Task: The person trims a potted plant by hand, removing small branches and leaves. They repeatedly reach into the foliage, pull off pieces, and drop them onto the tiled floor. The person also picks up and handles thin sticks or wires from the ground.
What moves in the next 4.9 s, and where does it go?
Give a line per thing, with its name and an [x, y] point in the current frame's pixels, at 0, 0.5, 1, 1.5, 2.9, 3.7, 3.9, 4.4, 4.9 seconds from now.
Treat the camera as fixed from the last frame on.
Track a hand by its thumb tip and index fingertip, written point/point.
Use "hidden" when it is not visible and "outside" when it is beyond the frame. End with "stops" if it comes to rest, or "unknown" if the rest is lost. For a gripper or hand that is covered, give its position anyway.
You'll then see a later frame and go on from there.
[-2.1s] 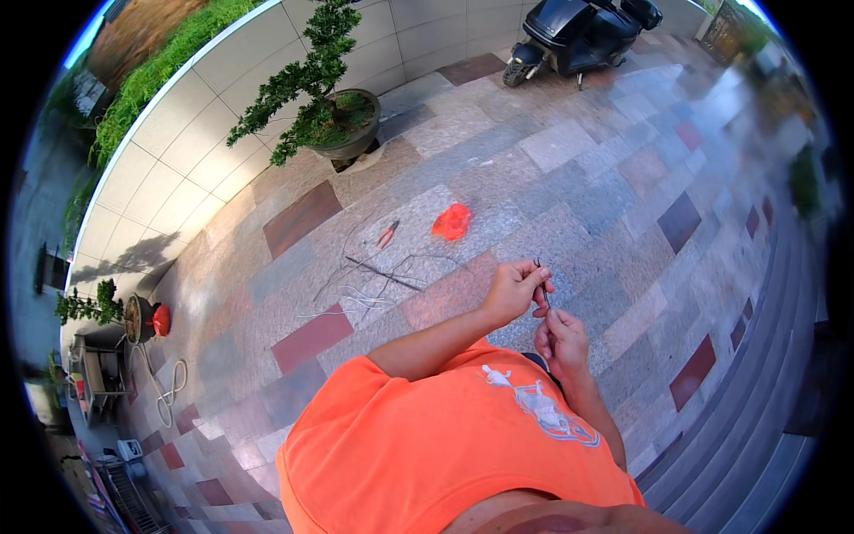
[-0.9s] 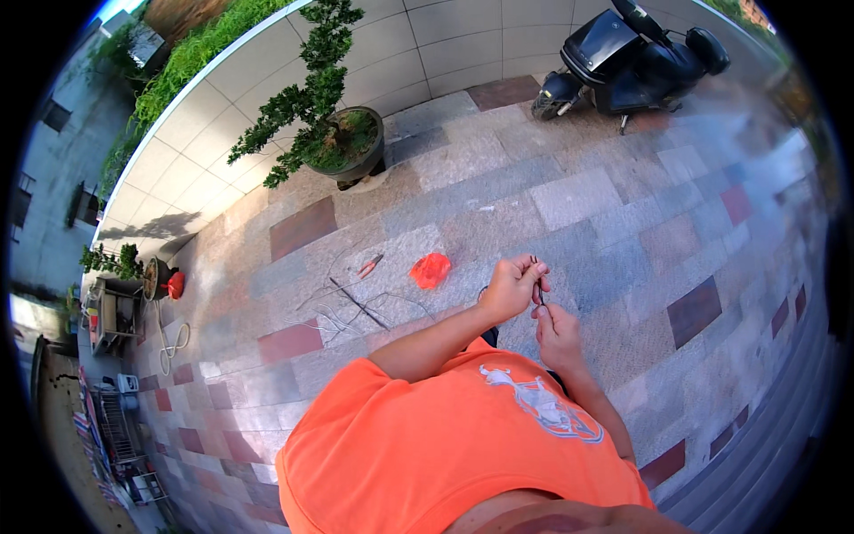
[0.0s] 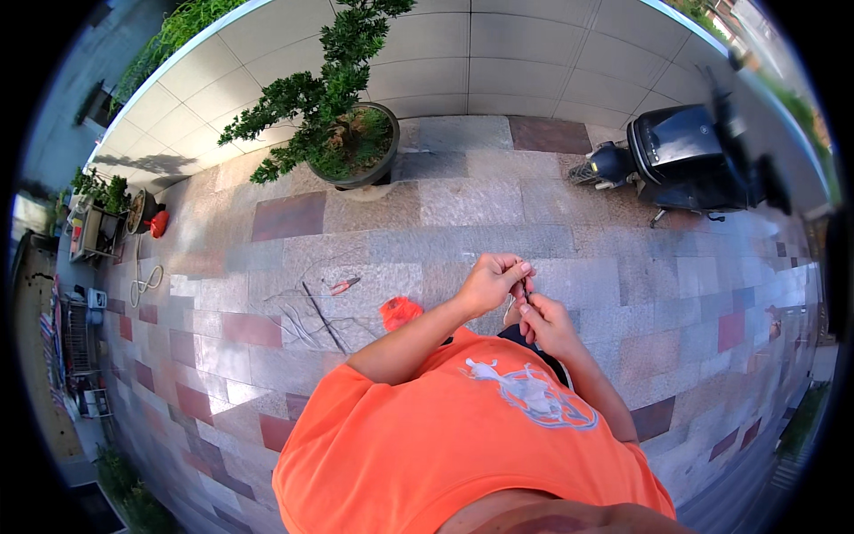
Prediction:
short dark wire piece: [524, 294] [561, 178] [544, 130] [517, 43] outside hidden hidden hidden hidden
small bunch of thin wire ties: [519, 268] [550, 164] [533, 119] [443, 88] hidden hidden hidden hidden hidden
left hand: [527, 265]/[532, 277] [554, 158]/[560, 166] [528, 113]/[537, 124] [441, 83]/[447, 89] [395, 74]/[391, 77] [405, 86]/[382, 90] [406, 87]/[385, 91] [403, 88]/[386, 90] [390, 84]/[375, 85]
right hand: [525, 306]/[520, 313] [564, 185]/[564, 196] [548, 138]/[540, 143] [514, 45]/[510, 50] outside outside outside outside [448, 5]/[457, 9]

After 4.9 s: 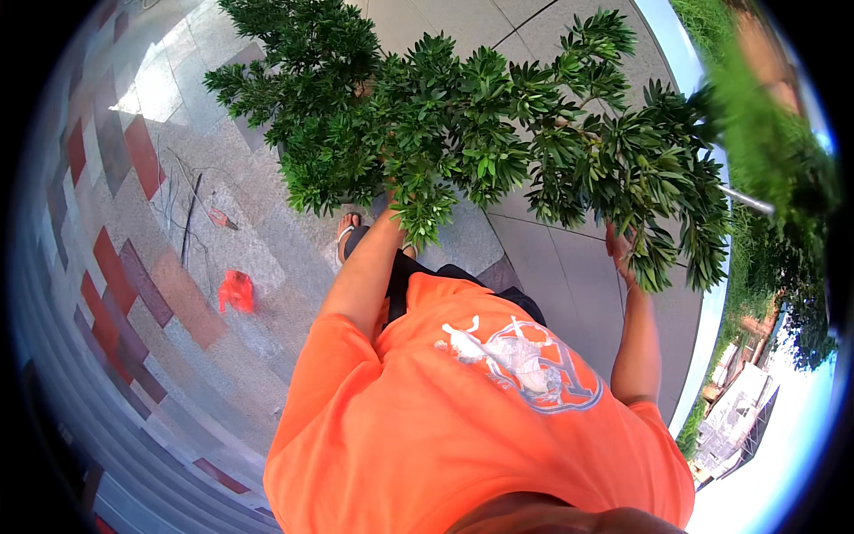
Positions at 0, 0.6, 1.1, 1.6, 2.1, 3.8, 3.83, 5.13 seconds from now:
left hand: [433, 179]/[422, 152] [438, 170]/[428, 149] [435, 171]/[428, 155] [467, 187]/[459, 171] [440, 174]/[432, 161] [433, 161]/[423, 147] [433, 160]/[424, 147] [462, 174]/[455, 163]
right hand: [613, 230]/[610, 241] [605, 195]/[606, 199] [620, 203]/[613, 208] [605, 209]/[601, 218] [606, 207]/[592, 205] [648, 201]/[643, 188] [652, 200]/[646, 187] [689, 180]/[697, 160]

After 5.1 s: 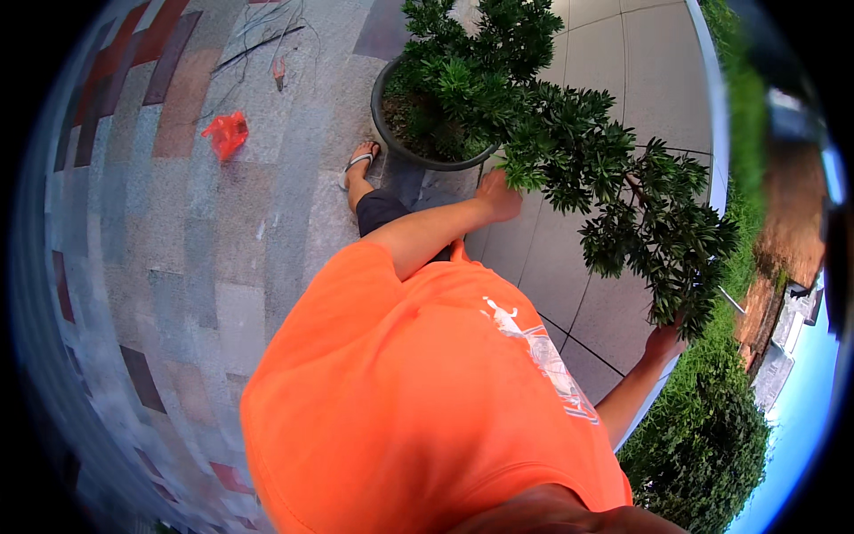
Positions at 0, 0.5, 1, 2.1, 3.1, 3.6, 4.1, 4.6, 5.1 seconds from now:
short dark wire piece: hidden hidden hidden [668, 334] [680, 342] [685, 346] [704, 327] [701, 338] [698, 348]
left hand: [515, 194]/[514, 184] [513, 171]/[525, 162] [513, 181]/[528, 167] [503, 161]/[513, 151] [475, 174]/[468, 172] [488, 171]/[478, 165] [465, 181]/[461, 173] [422, 181]/[421, 171] [360, 160]/[358, 154]
right hand: [663, 316]/[677, 305] [681, 313]/[680, 311] [687, 327]/[691, 318] [700, 331]/[692, 319] [703, 337]/[700, 317] [708, 340]/[707, 320] [734, 310]/[736, 294] [732, 312]/[734, 299] [735, 318]/[733, 313]

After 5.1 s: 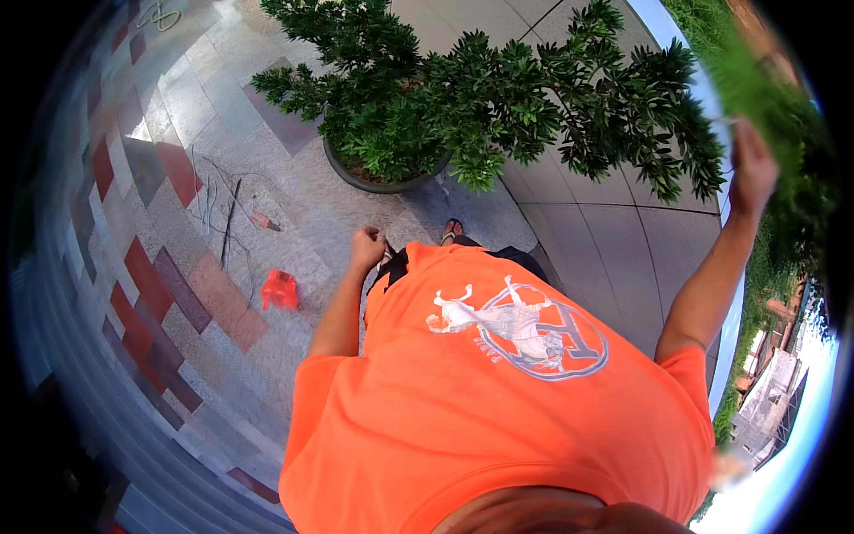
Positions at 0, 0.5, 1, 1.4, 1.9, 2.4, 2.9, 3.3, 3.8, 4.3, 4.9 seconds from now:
short dark wire piece: [728, 170] [732, 180] hidden hidden hidden hidden hidden hidden hidden [595, 246] [531, 260]
left hand: [381, 236]/[376, 232] [347, 241]/[342, 240] [346, 236]/[343, 236] [340, 243]/[338, 243] [342, 255]/[340, 260] [345, 260]/[342, 261] [347, 262]/[343, 263] [341, 257]/[339, 260] [342, 254]/[341, 257] [333, 259]/[334, 262] [330, 252]/[329, 257]
right hand: [739, 120]/[735, 112] [741, 135]/[741, 129] [748, 153]/[745, 148] [738, 132]/[735, 125] [734, 126]/[733, 118] [735, 129]/[741, 120] [738, 123]/[744, 118] [737, 120]/[741, 118] [750, 163]/[739, 164] [595, 236]/[595, 248] [529, 255]/[534, 259]

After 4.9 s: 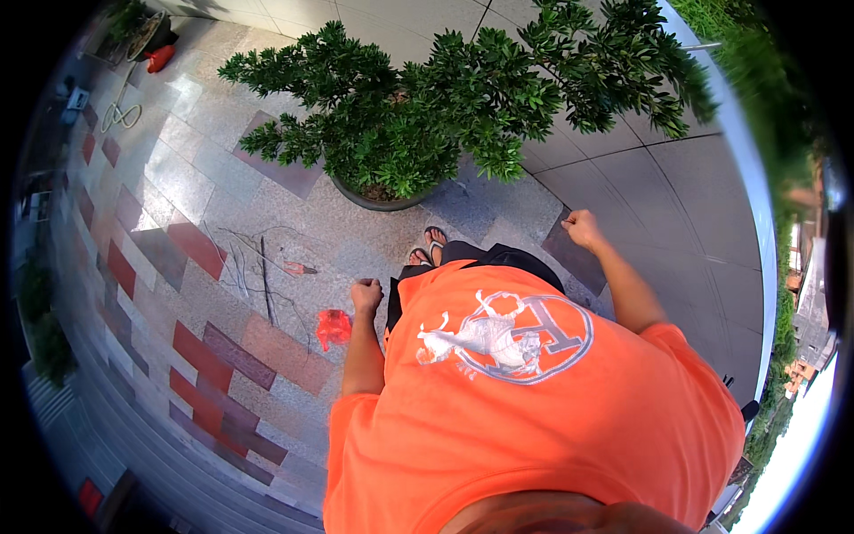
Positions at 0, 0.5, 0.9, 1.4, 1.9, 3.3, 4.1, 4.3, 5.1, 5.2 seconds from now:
short dark wire piece: [566, 227] [502, 195] [463, 241] hidden hidden [172, 250] [123, 194] [118, 186] [117, 180] [116, 179]
left hand: [375, 278]/[375, 282] [333, 289]/[335, 291] [265, 268]/[267, 270] [234, 151]/[233, 151] [227, 96]/[217, 78] [218, 84]/[227, 78] [122, 191]/[124, 195] [117, 187]/[117, 191] [116, 182]/[124, 184] [115, 181]/[123, 183]
right hand: [563, 223]/[568, 225] [499, 194]/[506, 197] [457, 245]/[466, 247] [396, 252]/[400, 262] [356, 248]/[355, 250] [171, 267]/[169, 264] [121, 197]/[123, 194] [117, 186]/[118, 184] [114, 179]/[115, 177] [113, 178]/[116, 178]

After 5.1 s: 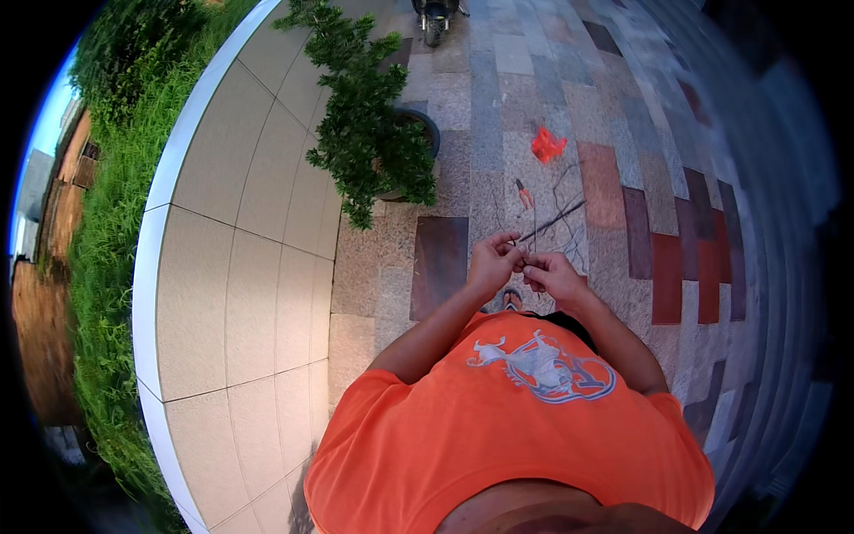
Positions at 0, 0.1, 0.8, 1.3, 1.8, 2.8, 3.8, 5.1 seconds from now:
short dark wire piece: [522, 259] [521, 258] [527, 251] [530, 253] [531, 259] [532, 260] [536, 255] [548, 111]
small bunch of thin wire ties: [512, 244] [511, 244] [510, 238] [516, 239] [518, 238] [519, 237] [528, 230] [540, 98]
left hand: [522, 248]/[519, 239] [522, 248]/[518, 238] [520, 243]/[522, 243] [519, 237]/[527, 241] [523, 242]/[533, 241] [525, 240]/[530, 245] [535, 236]/[538, 243] [548, 103]/[548, 106]
right hand: [525, 270]/[522, 272] [524, 271]/[522, 268] [529, 259]/[526, 269] [535, 258]/[531, 270] [540, 264]/[538, 279] [538, 268]/[534, 278] [540, 263]/[536, 275] [554, 113]/[550, 120]

